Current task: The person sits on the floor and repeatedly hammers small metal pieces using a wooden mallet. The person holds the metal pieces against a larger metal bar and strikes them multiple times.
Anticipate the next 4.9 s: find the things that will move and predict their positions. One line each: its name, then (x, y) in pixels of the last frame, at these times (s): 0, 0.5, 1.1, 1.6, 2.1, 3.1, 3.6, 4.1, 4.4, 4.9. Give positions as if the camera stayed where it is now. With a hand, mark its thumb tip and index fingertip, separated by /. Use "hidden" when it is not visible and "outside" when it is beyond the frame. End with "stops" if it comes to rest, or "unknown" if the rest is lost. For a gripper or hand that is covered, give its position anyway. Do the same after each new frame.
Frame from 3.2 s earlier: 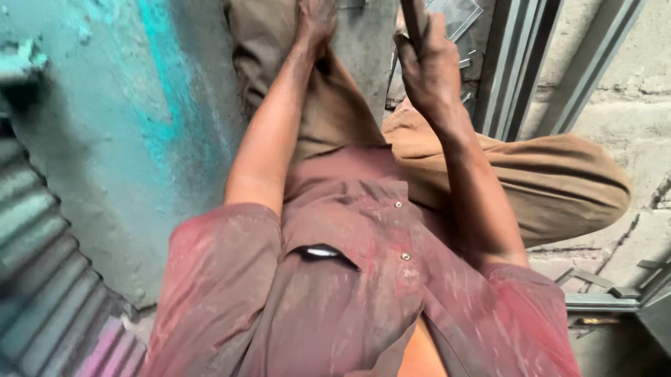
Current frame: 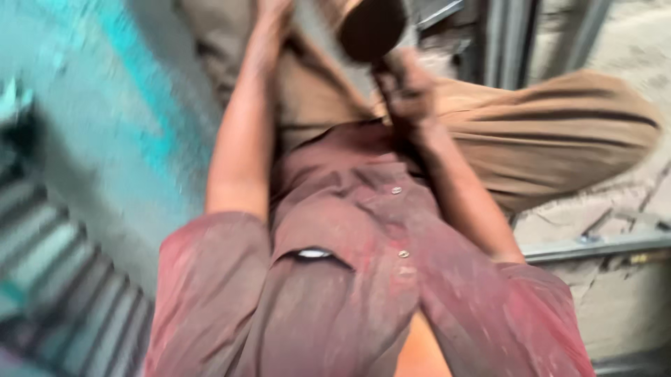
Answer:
wooden mallet: (377, 47) outside outside outside outside (541, 156) (576, 160) (616, 164) (643, 167) (640, 127)
small metal plate with folded edges: hidden outside outside outside outside (374, 24) outside outside outside outside
flat rectangular metal plate: hidden (400, 31) (400, 31) (400, 31) (400, 31) (400, 31) (400, 31) (400, 31) (402, 28) outside
left hand: outside outside outside outside outside (366, 2)/outside unknown
right hand: (374, 60)/(385, 49) (362, 60)/(384, 63) (357, 80)/(369, 77) (390, 25)/(382, 34) (670, 153)/(655, 156) (573, 168)/(557, 165) unknown

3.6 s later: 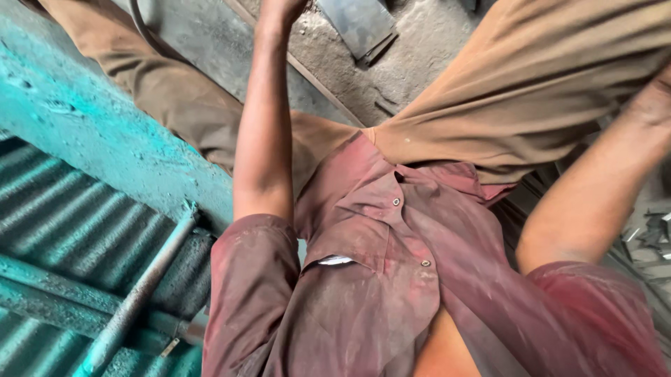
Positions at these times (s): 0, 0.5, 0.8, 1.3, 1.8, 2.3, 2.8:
wooden mallet: outside outside outside outside outside (385, 27) (273, 24)
flat rectangular metal plate: (356, 21) (356, 21) (363, 6) outside (197, 43) (201, 26) (216, 48)

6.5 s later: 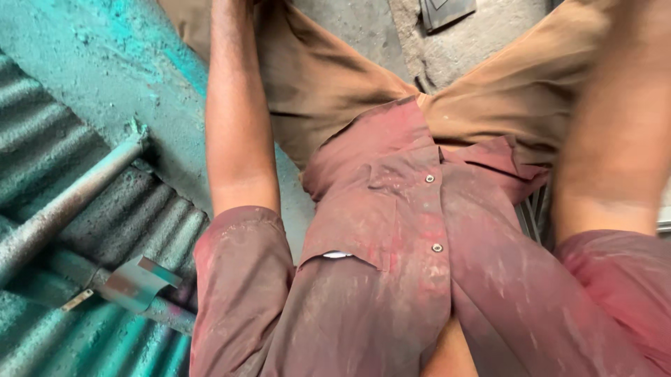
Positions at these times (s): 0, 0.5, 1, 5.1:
right hand: (509, 9)/(519, 4) (459, 34)/(471, 31) (453, 24)/(437, 15) outside

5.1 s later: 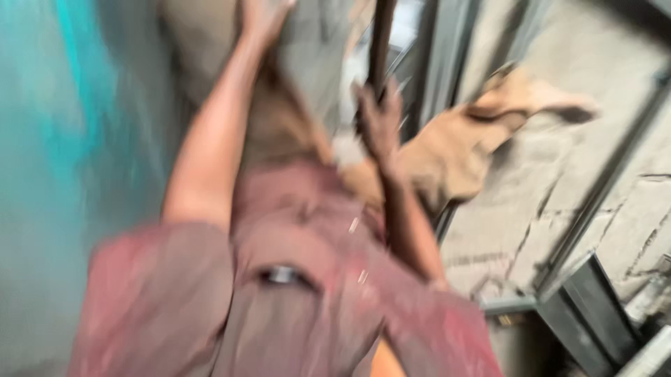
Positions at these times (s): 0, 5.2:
wooden mallet: (383, 37) (518, 110)
right hand: (358, 89)/(367, 94) (483, 116)/(472, 120)

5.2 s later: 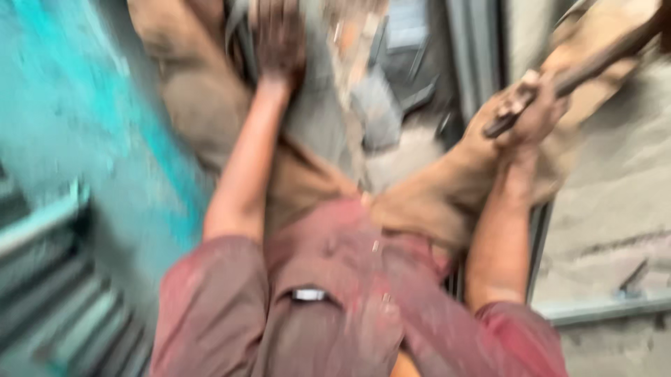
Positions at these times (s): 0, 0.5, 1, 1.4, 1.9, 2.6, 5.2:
wooden mallet: (598, 63) (422, 58) (366, 160) (421, 74) (340, 82) (417, 58) (421, 94)
flat rectangular metal plate: hidden (295, 46) (283, 56) (286, 63) (278, 66) (295, 66) hidden
left hand: (294, 22)/outside (306, 55)/(286, 6) (294, 81)/(290, 59) (289, 50)/(234, 34) (285, 54)/(273, 44) (291, 56)/(272, 48) unknown
right hand: (545, 85)/(530, 95) (392, 121)/(398, 122) (325, 138)/(334, 134) (388, 133)/(410, 128) (332, 137)/(342, 142) (387, 119)/(385, 106) (409, 143)/(391, 138)

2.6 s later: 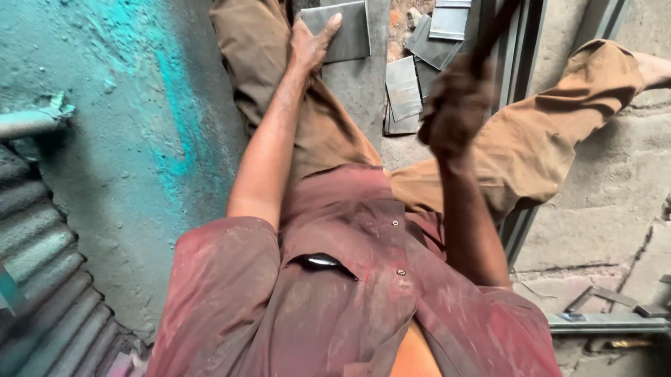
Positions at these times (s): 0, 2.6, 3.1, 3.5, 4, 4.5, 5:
wooden mallet: (501, 21) (489, 61) (485, 52) (433, 68) (380, 78) (456, 77) (450, 76)
flat rectangular metal plate: (338, 31) hidden (344, 48) (336, 38) (325, 23) (330, 10) (338, 27)
right hand: (455, 75)/(449, 67) (466, 105)/(440, 105) (453, 96)/(433, 94) (411, 119)/(408, 124) (378, 126)/(387, 125) (427, 117)/(413, 128) (419, 111)/(410, 124)

